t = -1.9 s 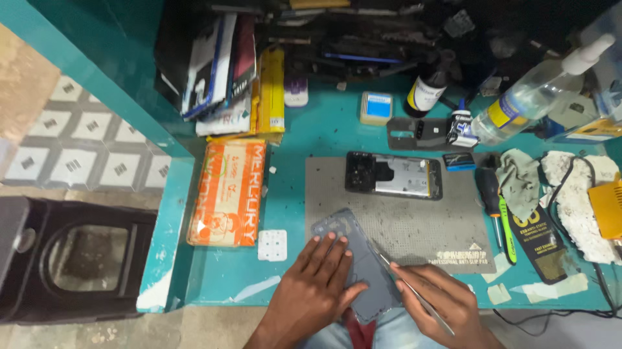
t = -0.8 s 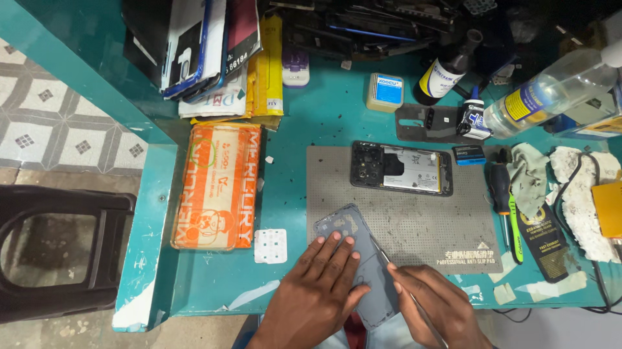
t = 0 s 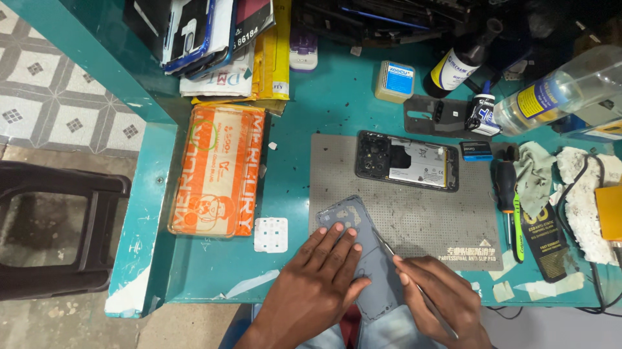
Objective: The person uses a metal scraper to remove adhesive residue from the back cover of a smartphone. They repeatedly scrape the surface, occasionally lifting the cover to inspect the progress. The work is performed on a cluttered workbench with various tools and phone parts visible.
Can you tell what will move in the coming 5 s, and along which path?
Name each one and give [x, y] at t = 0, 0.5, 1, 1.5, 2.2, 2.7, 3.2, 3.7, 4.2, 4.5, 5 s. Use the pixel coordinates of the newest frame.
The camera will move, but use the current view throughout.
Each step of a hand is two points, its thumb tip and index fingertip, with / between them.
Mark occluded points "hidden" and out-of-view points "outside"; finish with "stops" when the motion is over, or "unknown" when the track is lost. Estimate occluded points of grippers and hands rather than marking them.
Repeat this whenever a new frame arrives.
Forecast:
grey phone back cover: [362, 258] [360, 258] [361, 259] [360, 257] [361, 258] [362, 257] [362, 257] [361, 257] [355, 259] [352, 251] [351, 248]
metal scraper: [415, 283] [407, 273] [414, 282] [413, 279] [410, 271] [415, 277] [412, 278] [412, 274] [404, 267] [384, 254] [385, 252]
left hand: [366, 286]/[354, 248] [366, 287]/[353, 248] [365, 288]/[352, 249] [365, 286]/[352, 247] [366, 288]/[353, 248] [365, 287]/[353, 248] [365, 287]/[353, 248] [366, 284]/[353, 245] [347, 272]/[351, 253] [347, 263]/[348, 250] [342, 265]/[346, 252]
right hand: [404, 273]/[400, 255] [398, 267]/[395, 248] [404, 270]/[402, 253] [401, 268]/[398, 250] [400, 262]/[396, 244] [403, 265]/[401, 248] [399, 264]/[396, 246] [398, 261]/[394, 244] [390, 258]/[389, 249] [380, 258]/[378, 244] [378, 252]/[377, 241]

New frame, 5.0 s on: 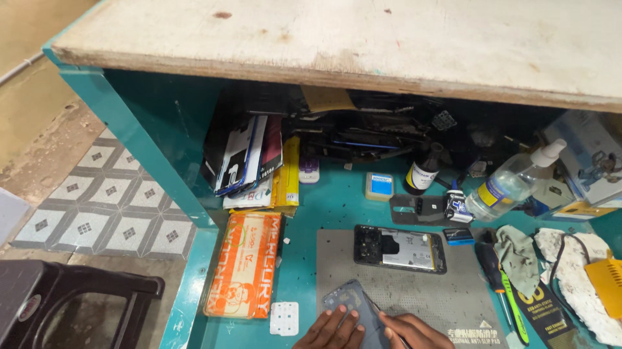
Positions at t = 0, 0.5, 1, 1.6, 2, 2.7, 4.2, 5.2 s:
metal scraper: [393, 328] [409, 339] [408, 336] [403, 331] [403, 334] [405, 335] [395, 324] [396, 315]
left hand: [356, 342]/[357, 327] outside/[359, 326] outside/[357, 317] stops
right hand: [387, 328]/[385, 316] [398, 329]/[396, 319] [394, 328]/[390, 309] [390, 324]/[386, 305] [390, 327]/[386, 310] [389, 325]/[387, 310] [384, 319]/[378, 297] [385, 314]/[378, 294]

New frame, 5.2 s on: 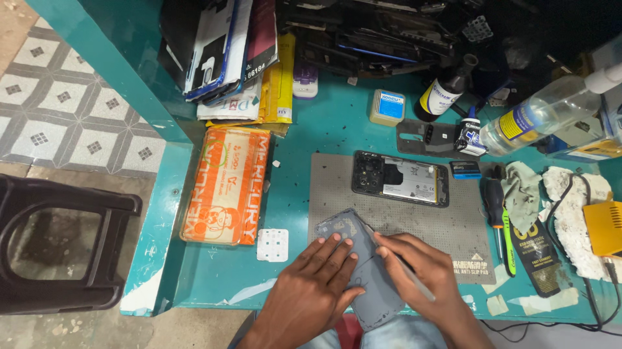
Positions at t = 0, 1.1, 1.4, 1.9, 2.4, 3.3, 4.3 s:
metal scraper: [397, 258] [408, 265] [403, 260] [415, 270] [420, 265] [431, 272] [407, 267]
left hand: [360, 294]/[351, 257] [352, 287]/[354, 255] [353, 287]/[354, 256] [353, 286]/[354, 256] [352, 287]/[354, 256] [352, 279]/[355, 255] [352, 275]/[345, 247]
right hand: [384, 256]/[379, 235] [396, 259]/[391, 243] [392, 255]/[386, 237] [403, 260]/[397, 245] [406, 257]/[399, 244] [425, 268]/[414, 255] [393, 256]/[390, 241]

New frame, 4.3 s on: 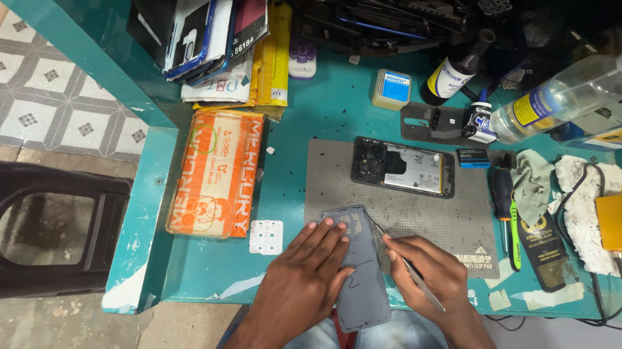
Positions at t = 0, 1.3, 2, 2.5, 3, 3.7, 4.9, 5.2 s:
grey phone back cover: [355, 268] [356, 270] [356, 268] [355, 268] [355, 270] [341, 270] stops
metal scraper: [406, 264] [410, 267] [410, 268] [404, 263] [406, 252] [426, 273] [427, 274] [422, 272]
left hand: [348, 271]/[341, 241] [349, 273]/[342, 244] [349, 273]/[342, 241] [348, 273]/[341, 241] [346, 272]/[343, 243] [313, 279]/[348, 242] stops
right hand: [392, 252]/[390, 236] [395, 255]/[392, 242] [397, 255]/[392, 241] [388, 252]/[386, 236] [389, 247]/[383, 228] [411, 262]/[407, 247] [411, 260]/[405, 247] [409, 262]/[402, 247]

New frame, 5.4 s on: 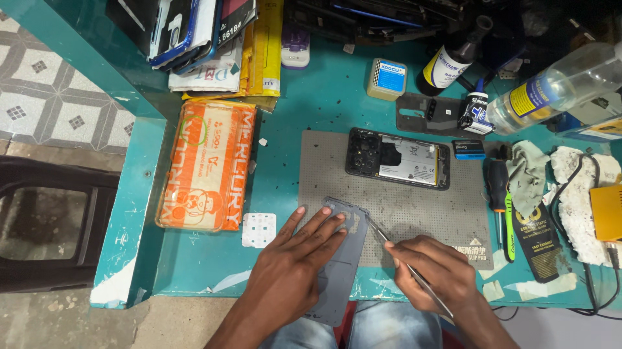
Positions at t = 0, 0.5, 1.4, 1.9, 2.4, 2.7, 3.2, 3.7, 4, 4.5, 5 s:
grey phone back cover: [334, 261] [335, 262] [340, 281] [336, 265] [336, 258] [334, 258] [333, 260] stops
metal scraper: [409, 268] [418, 264] [447, 254] [433, 262] [412, 267] [408, 264] [413, 260] [411, 254] [402, 243] [437, 240] [434, 281]
left hand: [307, 269]/[341, 233] [319, 263]/[339, 233] [386, 245]/[391, 240] [285, 199]/[302, 175] [353, 227]/[354, 214] [352, 228]/[353, 213] [351, 228]/[352, 215] [352, 228]/[352, 205] [350, 226]/[350, 199] [358, 232]/[367, 188] [370, 272]/[352, 216]
right hand: [400, 258]/[391, 241] [403, 258]/[395, 245] [443, 251]/[427, 239] [417, 255]/[413, 241] [403, 260]/[397, 243] [400, 258]/[393, 238] [401, 254]/[395, 236] [397, 249]/[390, 234] [392, 243]/[381, 228] [420, 232]/[415, 217] [421, 276]/[415, 258]

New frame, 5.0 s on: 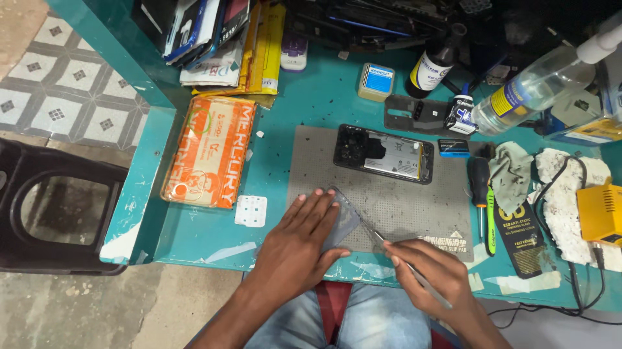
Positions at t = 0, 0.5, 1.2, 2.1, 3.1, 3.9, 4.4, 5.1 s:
metal scraper: [406, 264] [402, 271] [395, 272] [396, 270] [396, 268] [396, 268] [396, 265] [390, 260]
right hand: [395, 260]/[390, 242] [396, 264]/[390, 250] [389, 264]/[383, 245] [390, 260]/[384, 245] [390, 258]/[384, 242] [390, 259]/[384, 243] [389, 256]/[385, 240] [382, 255]/[377, 236]

